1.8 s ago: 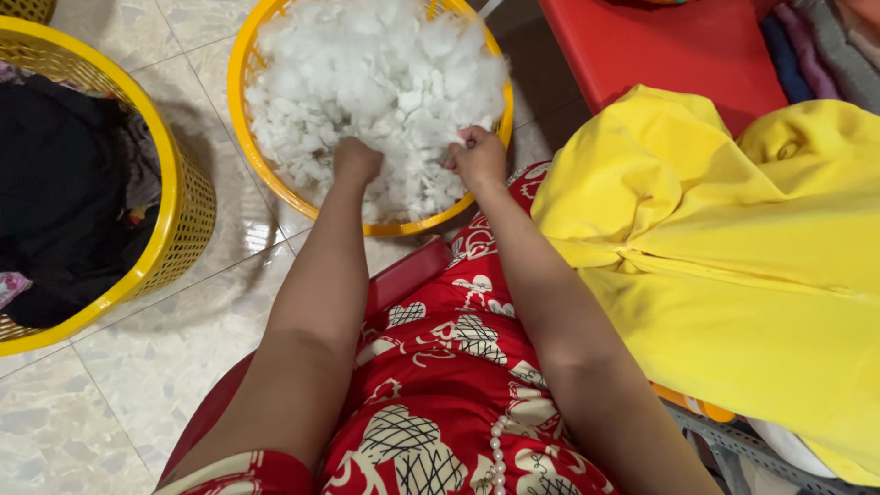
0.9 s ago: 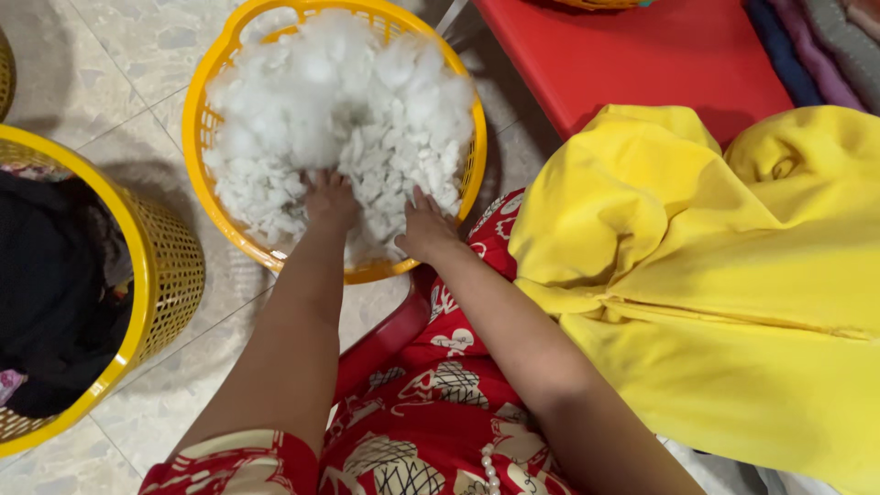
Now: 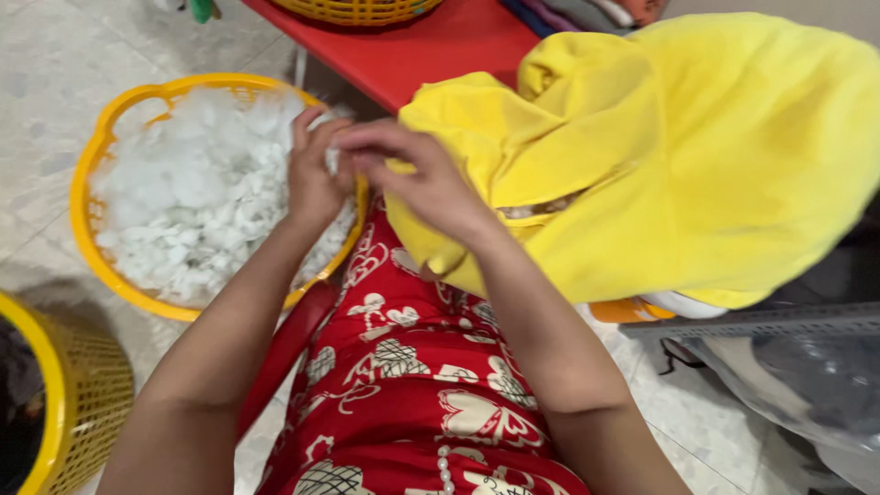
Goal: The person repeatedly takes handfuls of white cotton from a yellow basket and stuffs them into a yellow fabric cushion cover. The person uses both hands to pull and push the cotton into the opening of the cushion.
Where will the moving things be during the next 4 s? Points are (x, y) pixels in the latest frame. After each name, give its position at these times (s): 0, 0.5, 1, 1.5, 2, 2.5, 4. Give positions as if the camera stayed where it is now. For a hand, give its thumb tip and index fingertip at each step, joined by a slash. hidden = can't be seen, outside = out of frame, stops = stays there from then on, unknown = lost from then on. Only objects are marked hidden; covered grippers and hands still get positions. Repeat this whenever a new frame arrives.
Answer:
yellow fabric cushion cover: (633, 165) (616, 154) (616, 162) (620, 155) (616, 159) stops
wad of white cotton: (334, 154) (534, 193) (525, 186) (535, 193) (523, 195) (537, 185) (527, 198)
left hand: (347, 150)/(347, 122) (495, 203)/(514, 182) (516, 209)/(520, 161) (517, 199)/(523, 178) (511, 205)/(518, 160) (536, 201)/(531, 173) (526, 210)/(521, 186)
right hand: (370, 169)/(353, 151) (549, 204)/(559, 184) (524, 204)/(537, 170) (533, 210)/(543, 166) (534, 193)/(541, 181) (547, 194)/(551, 173) (582, 176)/(579, 180)

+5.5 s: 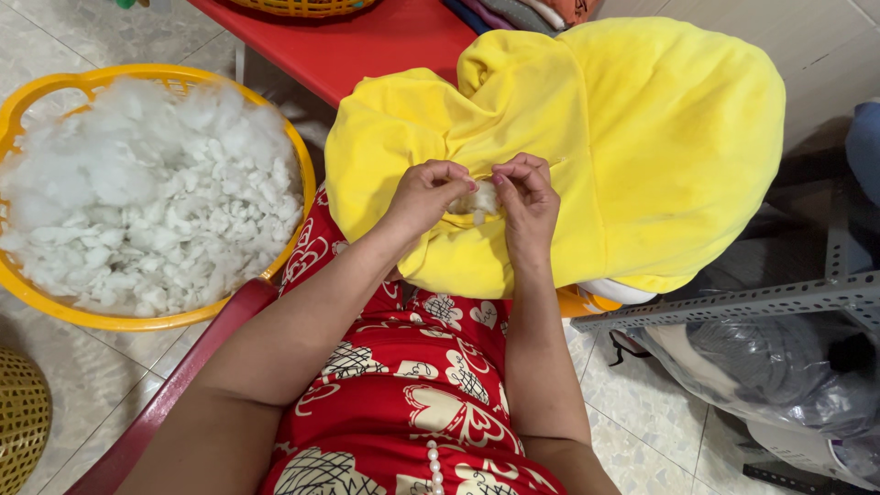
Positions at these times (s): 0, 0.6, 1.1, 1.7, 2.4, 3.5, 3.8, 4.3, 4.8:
thin sewing needle: (483, 179) (482, 180) (415, 134) hidden hidden hidden hidden hidden hidden
left hand: (470, 185)/(470, 186) (476, 195)/(466, 186) (411, 154)/(409, 151) (196, 135)/(196, 132) (235, 141)/(232, 140) (265, 144)/(266, 142) (261, 141)/(263, 142) (175, 143)/(179, 140) (161, 148)/(163, 143)
right hand: (496, 178)/(497, 172) (493, 179)/(493, 180) (501, 181)/(496, 167) (325, 331)/(298, 325) (317, 341)/(293, 329) (349, 327)/(336, 294) (332, 303)/(314, 266) (327, 342)/(300, 319) (319, 349)/(291, 320)

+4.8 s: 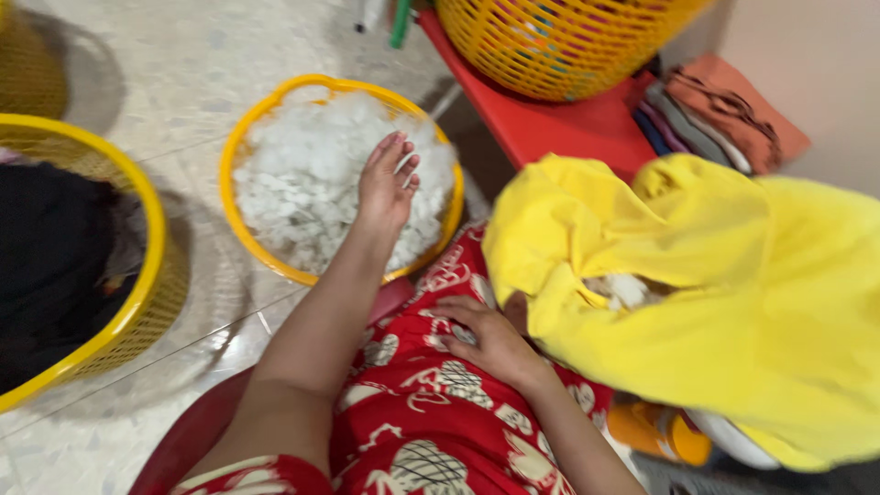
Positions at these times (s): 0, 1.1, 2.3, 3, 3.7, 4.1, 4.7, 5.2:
wad of white cotton: (626, 290) (606, 282) (587, 279) (584, 278) (584, 279) (586, 279) (594, 288) (613, 296)
thin sewing needle: hidden hidden hidden hidden hidden hidden (464, 169) (478, 155)
left hand: (397, 138)/(397, 135) (529, 241)/(532, 241) (514, 233)/(520, 236) (514, 236)/(517, 237) (513, 238)/(516, 239) (513, 232)/(516, 233) (463, 180)/(468, 181) (454, 181)/(461, 181)
right hand: (441, 346)/(429, 312) (607, 294)/(618, 278) (591, 294)/(601, 283) (587, 294)/(599, 282) (587, 294)/(597, 283) (589, 297)/(601, 285) (612, 299)/(623, 288) (507, 354)/(496, 335)

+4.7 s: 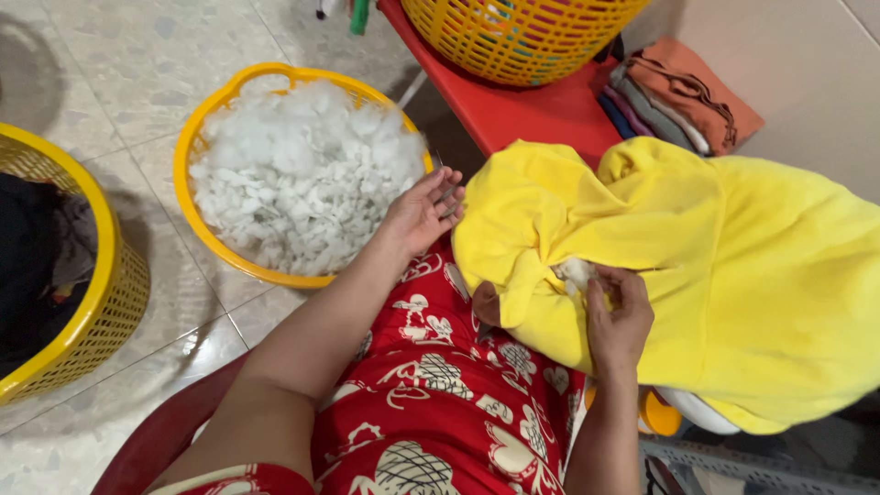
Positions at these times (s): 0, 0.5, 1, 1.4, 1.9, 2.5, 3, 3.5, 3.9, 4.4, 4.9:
yellow fabric cushion cover: (687, 282) (687, 282) (687, 282) (687, 282) (687, 282) (687, 282) (687, 282) (722, 266) (708, 278) stops
wad of white cotton: (575, 274) (594, 280) (594, 280) (594, 280) (594, 280) (594, 280) (594, 280) (592, 276) (584, 283) (601, 289) (574, 257)
thin sewing needle: (439, 159) (453, 145) (466, 132) (482, 122) (511, 113) (500, 125) hidden hidden hidden hidden hidden
left hand: (438, 171)/(444, 172) (430, 173)/(436, 172) (464, 149)/(464, 151) (479, 135)/(475, 135) (498, 120)/(493, 118) (489, 127)/(489, 120) (513, 165)/(520, 137) (562, 304)/(568, 290) (554, 303)/(566, 270) (609, 298)/(610, 273) (567, 249)/(572, 241)
right hand: (592, 283)/(603, 272) (492, 345)/(480, 327) (468, 345)/(446, 330) (477, 349)/(457, 329) (481, 343)/(477, 344) (482, 346)/(462, 328) (486, 343)/(468, 321) (623, 288)/(629, 278) (598, 301)/(608, 286) (608, 307)/(607, 294) (592, 274)/(594, 267)

